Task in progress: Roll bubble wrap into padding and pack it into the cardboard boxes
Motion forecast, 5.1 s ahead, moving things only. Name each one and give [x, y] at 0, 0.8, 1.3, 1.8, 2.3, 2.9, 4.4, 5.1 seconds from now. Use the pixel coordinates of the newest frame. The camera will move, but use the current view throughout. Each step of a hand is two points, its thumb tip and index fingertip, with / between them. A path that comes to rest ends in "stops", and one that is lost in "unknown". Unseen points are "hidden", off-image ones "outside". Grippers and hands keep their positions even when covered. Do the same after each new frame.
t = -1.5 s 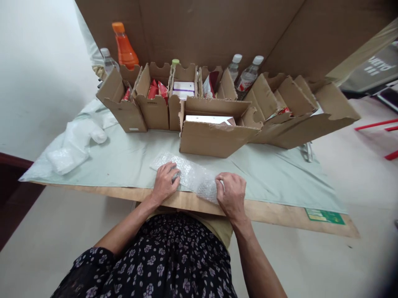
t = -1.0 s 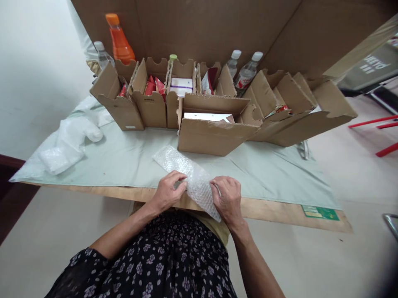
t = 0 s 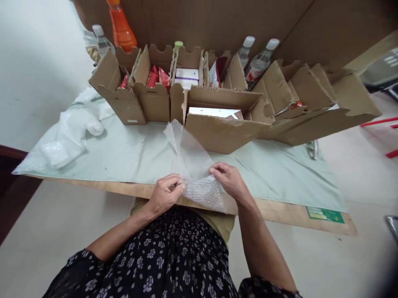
clear bubble wrap sheet: [198, 172] [203, 176] [205, 180] [204, 180] [213, 186] [211, 186] [169, 161] [164, 154]
left hand: [184, 184]/[184, 191] [192, 176]/[198, 170] [169, 172]/[168, 159] [175, 196]/[176, 175] [164, 192]/[170, 183] [168, 170]/[164, 170] [167, 180]/[172, 167] [160, 176]/[163, 173]
right hand: [211, 169]/[211, 174] [211, 169]/[207, 160] [246, 189]/[252, 176] [238, 212]/[235, 199] [267, 211]/[266, 209] [256, 197]/[263, 193] [184, 187]/[180, 187] [179, 176]/[180, 159]

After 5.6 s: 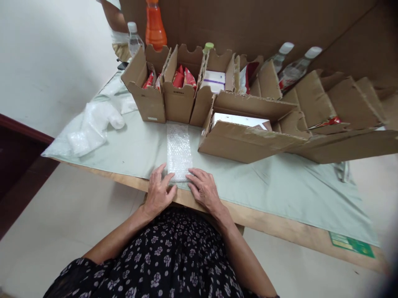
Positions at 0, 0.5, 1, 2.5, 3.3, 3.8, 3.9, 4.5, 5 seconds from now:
clear bubble wrap sheet: [179, 155] [179, 160] [179, 162] [181, 159] [184, 156] [185, 158] [185, 158] [185, 158] [184, 163]
left hand: [173, 183]/[175, 175] [172, 182]/[175, 178] [169, 179]/[170, 183] [174, 176]/[176, 167] [174, 172]/[178, 162] [176, 168]/[181, 162] [176, 168]/[181, 161] [175, 168]/[179, 159] [176, 173]/[180, 164]
right hand: [190, 182]/[183, 177] [192, 178]/[186, 177] [193, 178]/[190, 175] [189, 177]/[186, 172] [189, 171]/[186, 166] [192, 174]/[189, 166] [191, 173]/[188, 166] [191, 174]/[188, 164] [189, 177]/[187, 171]

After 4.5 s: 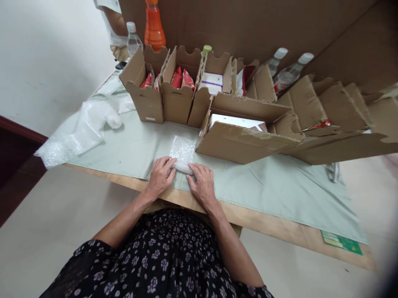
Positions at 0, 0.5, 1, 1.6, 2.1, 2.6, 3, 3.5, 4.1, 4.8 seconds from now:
clear bubble wrap sheet: [182, 158] [182, 164] [182, 167] [191, 164] [192, 180] [201, 197] [216, 201] [328, 137] [295, 128] [272, 131]
left hand: [173, 168]/[177, 160] [173, 173]/[177, 164] [178, 173]/[178, 159] [176, 169]/[171, 155] [190, 187]/[193, 176] [192, 204]/[201, 197] [203, 202]/[207, 197] [204, 176]/[201, 174] [200, 178]/[202, 177] [199, 178]/[202, 177]
right hand: [188, 174]/[186, 164] [186, 177]/[185, 171] [188, 174]/[185, 169] [195, 171]/[194, 165] [194, 185]/[193, 171] [210, 200]/[208, 186] [234, 201]/[232, 199] [360, 137]/[362, 135] [313, 129]/[312, 126] [279, 134]/[279, 140]

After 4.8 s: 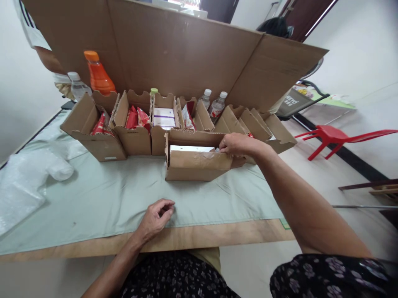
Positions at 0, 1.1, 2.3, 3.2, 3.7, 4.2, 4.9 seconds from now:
clear bubble wrap sheet: [218, 151] hidden [217, 178] hidden hidden hidden hidden
cardboard box with white and brown carton: [199, 157] [199, 158] [192, 186] [217, 168] [221, 162] [228, 151] [222, 135]
left hand: [172, 209]/[176, 206] [177, 170]/[169, 153] [171, 218]/[161, 196] [207, 231]/[212, 207] [215, 230]/[222, 208] [231, 210]/[234, 191] [229, 180]/[229, 167]
right hand: [223, 152]/[224, 157] [219, 166]/[219, 159] [219, 191]/[219, 177] [241, 157]/[236, 148] [235, 162]/[227, 154] [248, 164]/[232, 162] [245, 166]/[237, 161]

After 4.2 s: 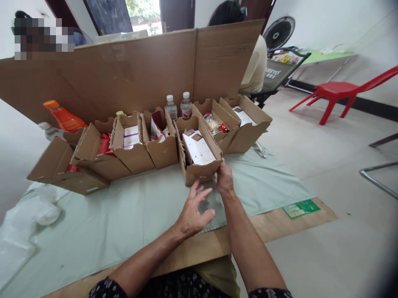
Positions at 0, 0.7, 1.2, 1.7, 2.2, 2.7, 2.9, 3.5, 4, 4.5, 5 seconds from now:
cardboard box with white and brown carton: [198, 150] [192, 135] [189, 131] stops
cardboard box with red and white pouch: [159, 136] [159, 136] [159, 136] [156, 137] [157, 184] [191, 200] [173, 190] [153, 173] [157, 173] [147, 180] [138, 179]
left hand: [212, 212]/[213, 190] [208, 179]/[208, 165] [193, 232]/[201, 218] [168, 233]/[176, 220] [144, 223]/[145, 208] [163, 226]/[158, 202] [155, 219]/[148, 198] [148, 208]/[136, 188] [81, 227]/[78, 217] [63, 220]/[54, 210] [56, 218]/[57, 209]
right hand: [220, 157]/[209, 159] [221, 160]/[216, 156] [206, 163]/[205, 164] [162, 150]/[156, 139] [188, 205]/[183, 202] [222, 232]/[224, 213] [203, 208]/[206, 196] [184, 194]/[189, 187] stops

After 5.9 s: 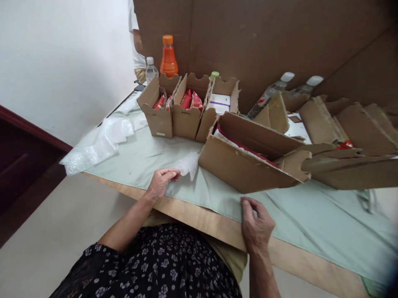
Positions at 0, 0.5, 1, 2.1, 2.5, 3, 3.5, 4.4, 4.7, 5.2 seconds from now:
long bubble wrap strip: [187, 165] [192, 167] [189, 166] [216, 177] [233, 192] [234, 198] [214, 188] [214, 189] [212, 189] [212, 192]
left hand: [177, 173]/[180, 173] [184, 173]/[182, 176] [187, 169]/[180, 172] [193, 189]/[198, 180] [186, 185]/[189, 187] [181, 178]/[185, 175] [181, 178]/[186, 171] [194, 186]/[196, 170] [185, 182]/[190, 169] [186, 183]/[188, 172]
right hand: [244, 200]/[242, 198] [200, 183]/[199, 168] [195, 179]/[194, 164] [245, 171]/[244, 169] [297, 192]/[301, 194] [302, 215]/[303, 217] [239, 194]/[238, 191] [218, 201]/[215, 196] [221, 203]/[219, 195] [238, 201]/[234, 194]

